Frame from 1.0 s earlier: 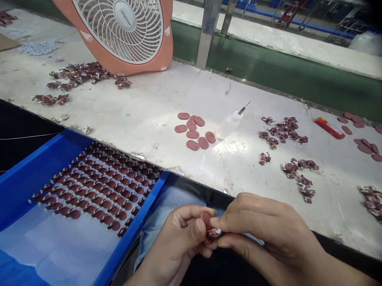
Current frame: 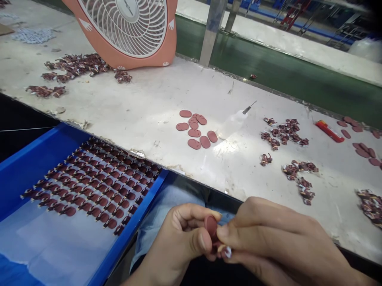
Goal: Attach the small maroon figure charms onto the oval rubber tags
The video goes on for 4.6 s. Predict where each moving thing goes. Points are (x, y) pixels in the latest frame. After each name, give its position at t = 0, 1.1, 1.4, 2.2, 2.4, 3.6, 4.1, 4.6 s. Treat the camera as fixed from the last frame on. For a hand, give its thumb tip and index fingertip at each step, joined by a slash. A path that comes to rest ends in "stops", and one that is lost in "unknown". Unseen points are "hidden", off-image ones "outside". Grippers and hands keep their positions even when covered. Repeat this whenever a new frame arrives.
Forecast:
maroon oval rubber tag: (211, 229) (212, 220) (205, 221) (193, 216) (197, 197) (74, 223) (75, 221) hidden
small maroon figure charm: (223, 250) (221, 236) (213, 229) (201, 226) (199, 211) (62, 227) (62, 225) hidden
left hand: (216, 237)/(218, 221) (213, 219)/(217, 211) (201, 216)/(212, 218) (181, 206)/(209, 211) (169, 199)/(192, 190) (72, 221)/(67, 225) (74, 219)/(68, 221) (112, 190)/(99, 174)
right hand: (231, 256)/(222, 250) (229, 237)/(221, 241) (229, 256)/(219, 216) (208, 230)/(197, 221) (208, 211)/(201, 205) unknown

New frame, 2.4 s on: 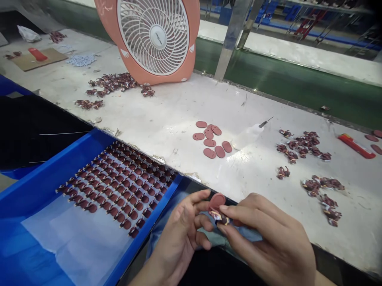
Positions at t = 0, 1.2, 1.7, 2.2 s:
maroon oval rubber tag: (217, 203) (96, 219) (96, 217) hidden
small maroon figure charm: (219, 217) (86, 221) (86, 219) hidden
left hand: (191, 203)/(209, 196) (94, 217)/(90, 220) (96, 215)/(91, 217) (135, 191)/(126, 176)

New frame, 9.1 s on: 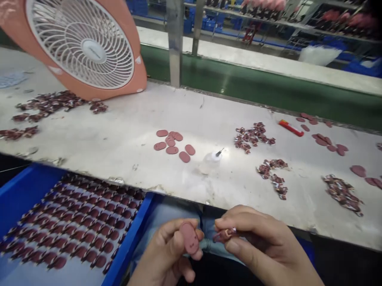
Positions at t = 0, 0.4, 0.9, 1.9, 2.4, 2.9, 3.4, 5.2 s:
maroon oval rubber tag: (189, 238) (183, 247) (183, 246) (183, 256) (181, 252) (179, 262) (173, 264) (83, 245)
small maroon figure charm: (226, 234) (195, 244) (194, 246) (199, 283) outside outside (183, 285) (70, 252)
left hand: (187, 228)/(195, 222) (183, 235)/(196, 241) (184, 233)/(196, 241) (189, 262)/(194, 247) (190, 258)/(193, 247) (186, 265)/(194, 255) (179, 258)/(192, 248) (82, 254)/(84, 255)
right hand: (225, 242)/(217, 229) (203, 251)/(194, 250) (205, 249)/(202, 259) (204, 278)/(200, 282) unknown

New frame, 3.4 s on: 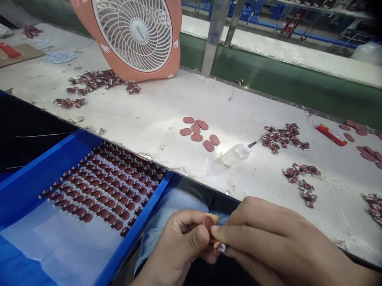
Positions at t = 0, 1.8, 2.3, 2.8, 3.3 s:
maroon oval rubber tag: (209, 228) (116, 202) (91, 225) (90, 223) (79, 223)
small maroon figure charm: (218, 247) (107, 205) (81, 228) (82, 222) (72, 222)
left hand: (210, 226)/(217, 224) (113, 209)/(113, 212) (88, 224)/(89, 226) (91, 219)/(88, 223) (216, 185)/(215, 151)
right hand: (232, 236)/(218, 251) (168, 230)/(166, 225) unknown

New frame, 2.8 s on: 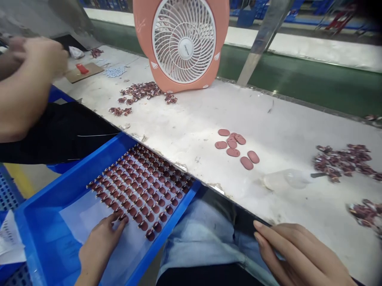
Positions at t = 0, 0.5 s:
maroon oval rubber tag: (125, 218) (131, 227)
small maroon figure charm: (119, 216) (127, 225)
left hand: (125, 215)/(121, 217) (261, 210)/(260, 170)

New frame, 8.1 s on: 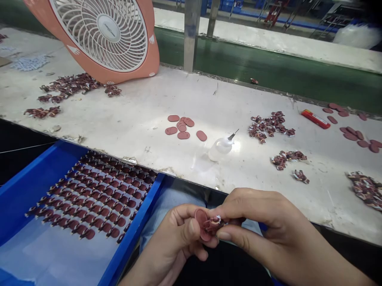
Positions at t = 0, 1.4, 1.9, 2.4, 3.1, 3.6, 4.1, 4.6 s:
maroon oval rubber tag: (203, 224) hidden hidden (202, 211) (201, 218) (202, 226) (201, 211) (194, 212)
small maroon figure charm: (215, 223) hidden hidden (212, 225) (212, 236) (219, 255) (210, 237) (202, 222)

